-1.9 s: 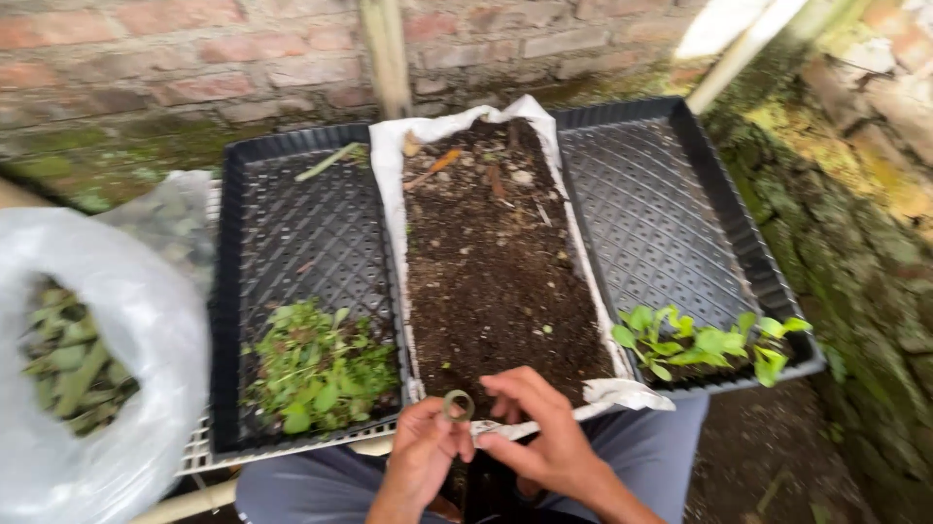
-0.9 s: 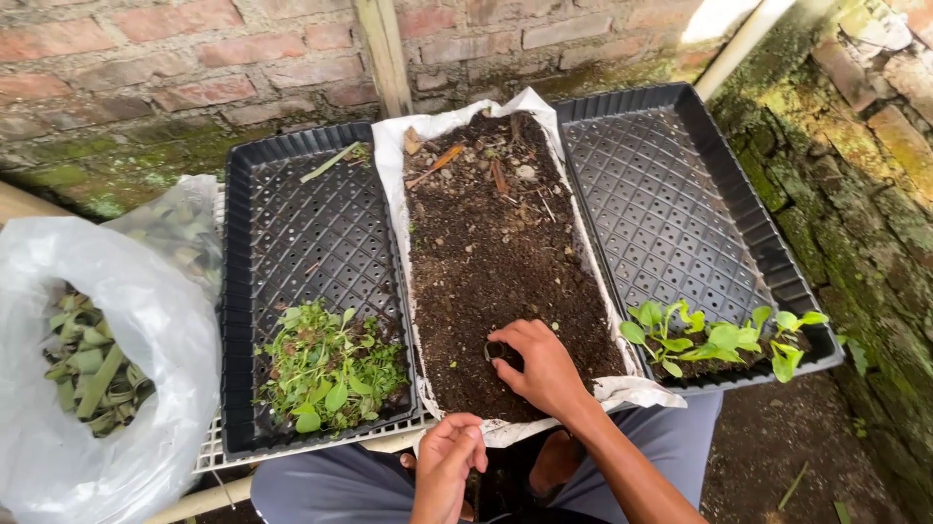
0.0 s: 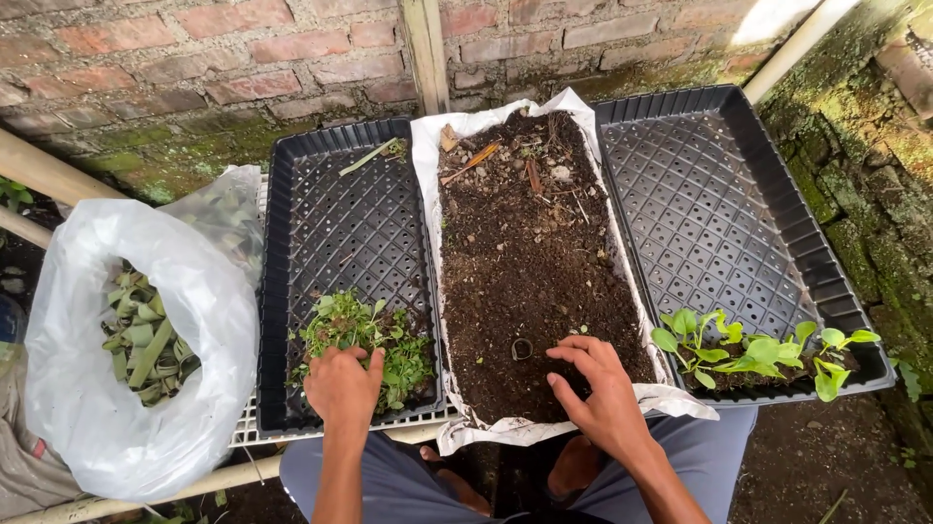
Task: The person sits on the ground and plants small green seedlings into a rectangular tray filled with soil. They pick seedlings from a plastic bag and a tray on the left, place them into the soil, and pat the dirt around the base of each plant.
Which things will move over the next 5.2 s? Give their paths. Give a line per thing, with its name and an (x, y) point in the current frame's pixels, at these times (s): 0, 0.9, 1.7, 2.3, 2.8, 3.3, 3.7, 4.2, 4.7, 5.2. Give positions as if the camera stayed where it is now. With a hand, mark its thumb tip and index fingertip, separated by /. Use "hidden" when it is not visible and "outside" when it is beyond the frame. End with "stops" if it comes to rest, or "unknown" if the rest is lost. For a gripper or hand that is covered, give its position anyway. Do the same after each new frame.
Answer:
small green seedling: hidden (429, 369) (485, 400) (503, 341) (495, 357) (459, 339) (472, 317) (518, 313) (511, 315) (523, 321)
left hand: (377, 354)/(360, 359) (429, 381)/(425, 367) (484, 413)/(483, 400) (503, 388)/(499, 359) (507, 392)/(514, 380) (486, 369)/(486, 351) (494, 348)/(492, 340) (521, 347)/(518, 340) stops
right hand: (552, 381)/(550, 357) (511, 396)/(505, 378) (501, 409)/(500, 396) (519, 382)/(508, 374) (506, 399)/(498, 394) (548, 369)/(540, 357) (584, 330)/(584, 303) (534, 357)/(526, 346) (547, 341)/(537, 330) (570, 342)/(565, 322)

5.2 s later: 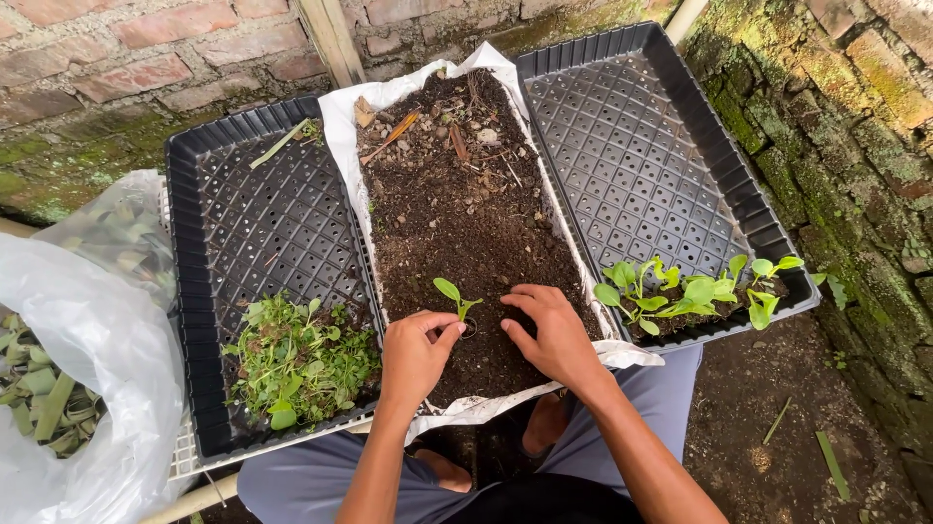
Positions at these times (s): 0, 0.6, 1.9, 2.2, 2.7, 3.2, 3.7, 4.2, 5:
small green seedling: (459, 303) (463, 298) (462, 296) (465, 303) (474, 310) (465, 301) (428, 290) (435, 289) (439, 293)
left hand: (456, 328)/(458, 323) (457, 326)/(459, 321) (453, 323)/(458, 315) (453, 323)/(458, 316) (453, 325)/(461, 318) (451, 324)/(455, 317) (427, 317)/(428, 311) (431, 316)/(433, 308) (432, 317)/(437, 310)
right hand: (508, 318)/(502, 298) (506, 333)/(496, 319) (499, 325)/(480, 300) (489, 347)/(462, 321) (490, 345)/(465, 325) (504, 336)/(487, 317) (477, 331)/(467, 317) (475, 313)/(458, 298) (472, 330)/(444, 312)

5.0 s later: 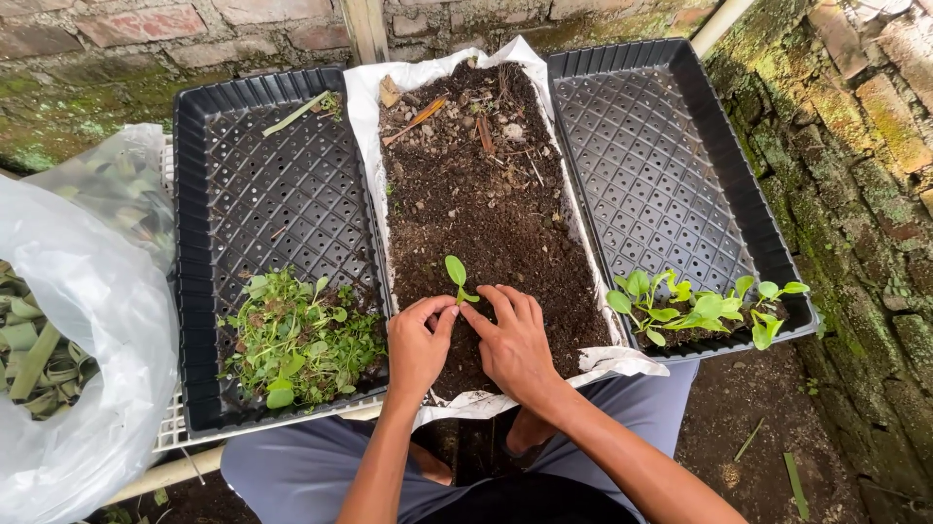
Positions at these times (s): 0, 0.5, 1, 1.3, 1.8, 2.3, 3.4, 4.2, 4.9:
right hand: (490, 326)/(463, 305) (496, 328)/(464, 305) (501, 328)/(467, 300) (494, 331)/(463, 309) (472, 315)/(468, 309) (498, 310)/(494, 289) (489, 305)/(486, 297) (494, 315)/(485, 276) (481, 328)/(457, 301)

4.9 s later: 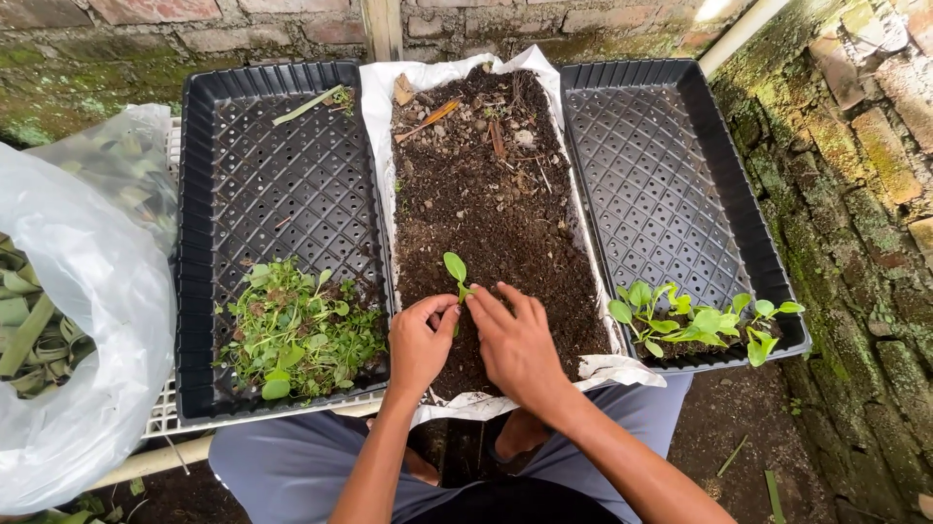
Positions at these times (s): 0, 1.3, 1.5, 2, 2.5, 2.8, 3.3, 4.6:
small green seedling: (459, 279) (479, 282) (487, 287) (495, 294) (489, 293) (488, 291) (472, 290) (446, 313)
left hand: (455, 312)/(457, 304) (485, 319)/(456, 287) (493, 326)/(450, 285) (487, 337)/(451, 289) (483, 331)/(452, 293) (488, 335)/(460, 294) (503, 341)/(472, 305) (483, 345)/(484, 314)
right hand: (487, 327)/(465, 299) (475, 330)/(478, 301) (481, 330)/(484, 311) (487, 342)/(489, 319) (486, 346)/(487, 319) (488, 344)/(488, 315) (496, 342)/(493, 305) (509, 343)/(520, 325)

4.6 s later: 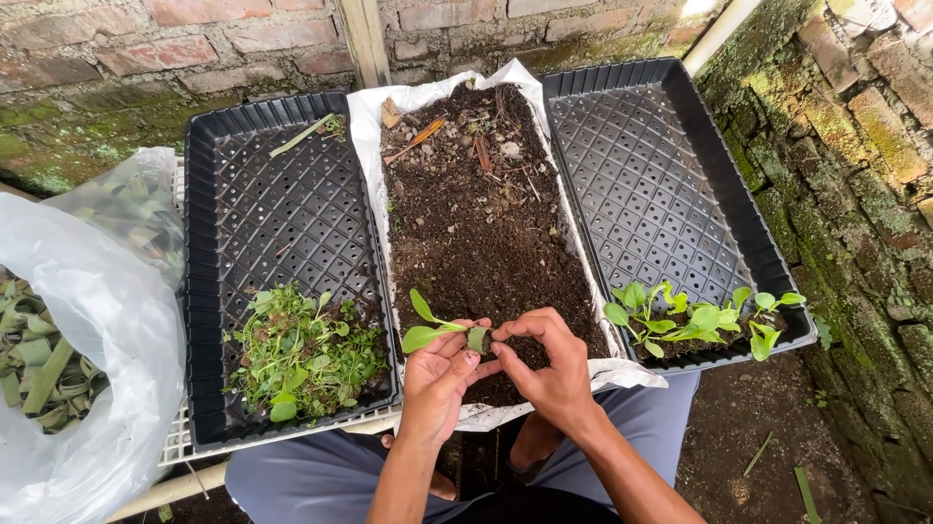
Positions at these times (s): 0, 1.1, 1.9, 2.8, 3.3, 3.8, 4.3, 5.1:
small rolled leaf ring pot: (478, 339) (481, 342) (481, 340) (480, 346) (484, 342) (479, 353) (450, 337) (457, 337)
small green seedling: (434, 326) (435, 330) (433, 337) (473, 343) (521, 339) (512, 348) (473, 320) (469, 298)
left hand: (474, 355)/(474, 324) (476, 359)/(476, 328) (477, 359)/(469, 327) (474, 352)/(468, 317) (490, 364)/(466, 308) (478, 367)/(467, 318) (460, 339)/(443, 315) (464, 331)/(451, 311)
right hand: (497, 351)/(506, 332) (488, 367)/(490, 347) (497, 356)/(493, 344) (489, 359)/(487, 327) (496, 350)/(493, 319) (497, 366)/(490, 323) (489, 365)/(490, 318) (476, 337)/(460, 316)

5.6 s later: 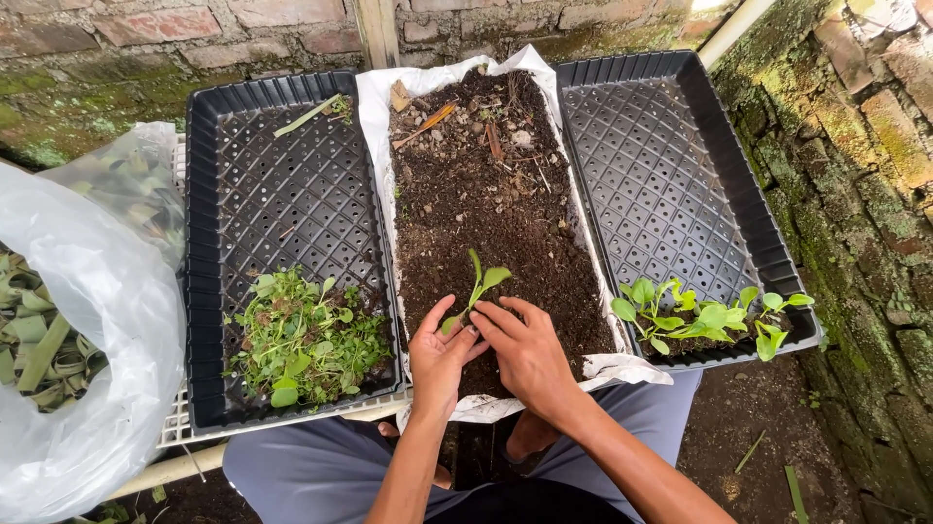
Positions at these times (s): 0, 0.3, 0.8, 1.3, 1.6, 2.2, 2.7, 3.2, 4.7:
small rolled leaf ring pot: (466, 329) (468, 330) (466, 328) (469, 329) (468, 329) (471, 328) (467, 326) (494, 342) (503, 346)
small green seedling: (480, 287) (484, 297) (479, 298) (489, 303) (479, 294) (485, 302) (497, 331) (514, 368) (526, 380)
left hand: (477, 332)/(451, 297) (475, 337)/(444, 300) (473, 323)/(446, 303) (476, 326)/(446, 305) (477, 325)/(447, 305) (476, 327)/(448, 305) (475, 343)/(466, 315) (490, 356)/(500, 341) (506, 365)/(498, 330)
right hand: (496, 334)/(468, 316) (497, 340)/(472, 323) (521, 350)/(502, 331) (526, 340)/(512, 327) (522, 342)/(509, 326) (513, 353)/(504, 340) (490, 358)/(481, 330) (517, 333)/(503, 312) (521, 343)/(494, 342)

